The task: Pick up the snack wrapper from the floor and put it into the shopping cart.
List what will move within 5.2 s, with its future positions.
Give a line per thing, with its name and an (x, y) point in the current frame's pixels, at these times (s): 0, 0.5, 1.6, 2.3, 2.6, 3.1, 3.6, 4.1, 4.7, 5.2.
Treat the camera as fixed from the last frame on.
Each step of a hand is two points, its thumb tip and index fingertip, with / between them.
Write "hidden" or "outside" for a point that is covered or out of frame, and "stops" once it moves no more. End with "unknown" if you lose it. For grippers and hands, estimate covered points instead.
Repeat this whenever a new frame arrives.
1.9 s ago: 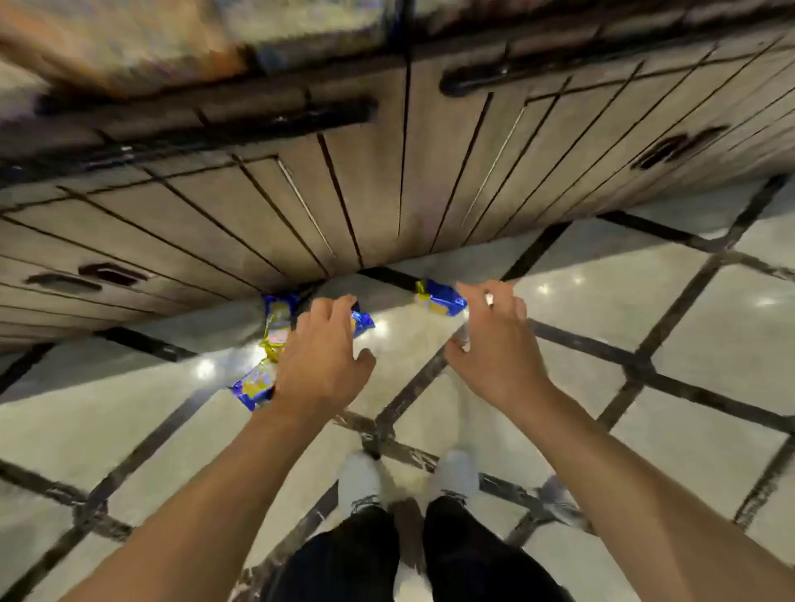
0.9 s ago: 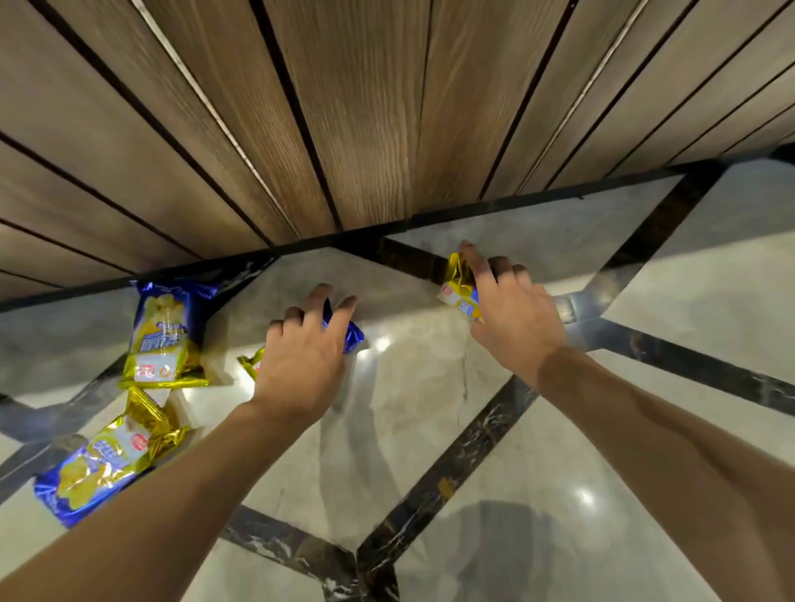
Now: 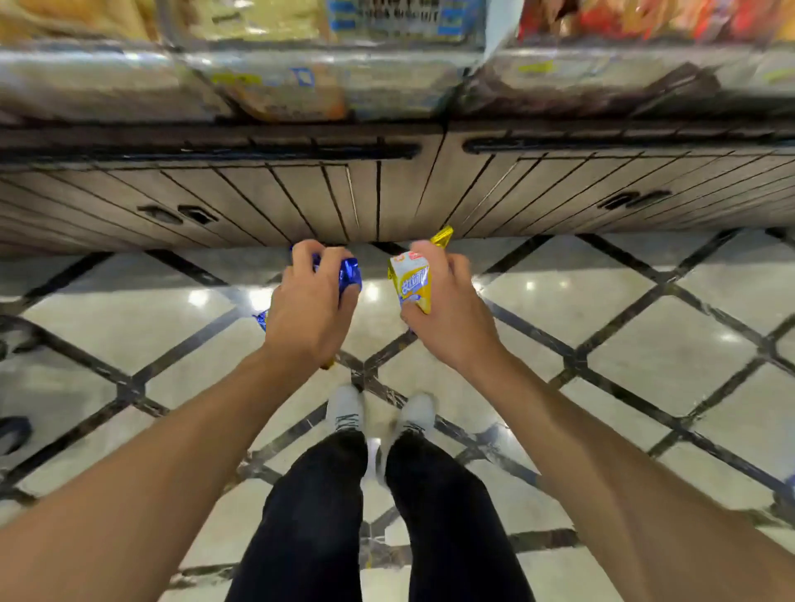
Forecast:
blue and yellow snack packet: (333, 288) outside hidden hidden hidden hidden hidden outside outside outside
blue and yellow snack packet: (416, 281) (183, 279) hidden hidden hidden hidden hidden outside outside outside
left hand: (352, 284)/(345, 258) outside unknown
right hand: (407, 307)/(412, 249) (57, 394)/(71, 92) unknown

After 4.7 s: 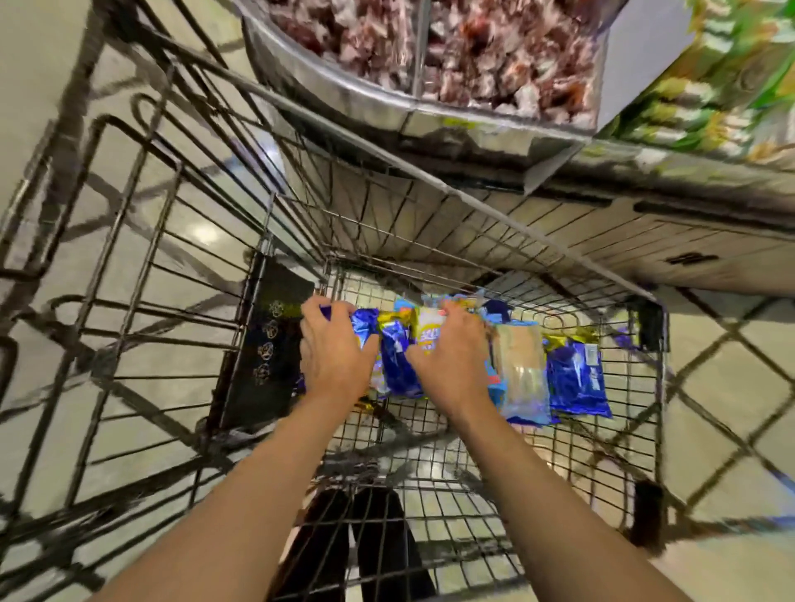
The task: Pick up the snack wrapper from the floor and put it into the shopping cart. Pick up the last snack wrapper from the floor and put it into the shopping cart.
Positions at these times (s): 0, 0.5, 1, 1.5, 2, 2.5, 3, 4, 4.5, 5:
blue and yellow snack packet: (434, 336) (434, 338) (430, 356) stops
left hand: (373, 336)/(351, 310) (377, 339)/(343, 295) (410, 377)/(420, 318) outside outside outside outside outside (723, 336)/(713, 318) (656, 334)/(646, 316)
right hand: (410, 348)/(443, 304) (406, 346)/(454, 295) (506, 394)/(531, 330) outside outside outside outside outside (732, 331)/(726, 313) (645, 312)/(643, 296)

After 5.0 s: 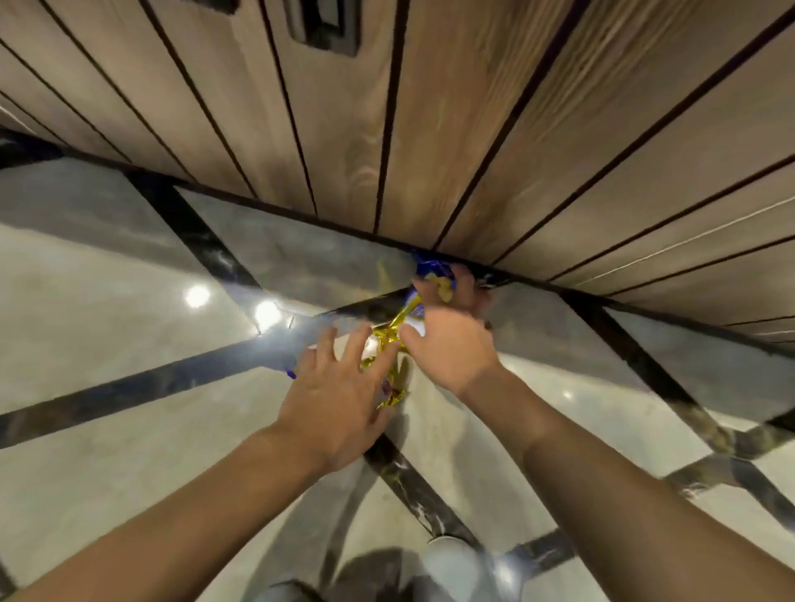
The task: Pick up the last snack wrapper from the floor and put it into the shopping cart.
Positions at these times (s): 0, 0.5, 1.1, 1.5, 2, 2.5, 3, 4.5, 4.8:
blue and yellow snack packet: (354, 366) (335, 369) (295, 313) hidden hidden hidden hidden hidden hidden
blue and yellow snack packet: (431, 295) (422, 299) (381, 311) hidden hidden hidden hidden hidden hidden
left hand: (397, 402)/(393, 337) (331, 415)/(351, 361) (311, 316)/(282, 268) unknown
right hand: (403, 325)/(413, 279) (393, 329)/(397, 284) (371, 344)/(350, 260) unknown

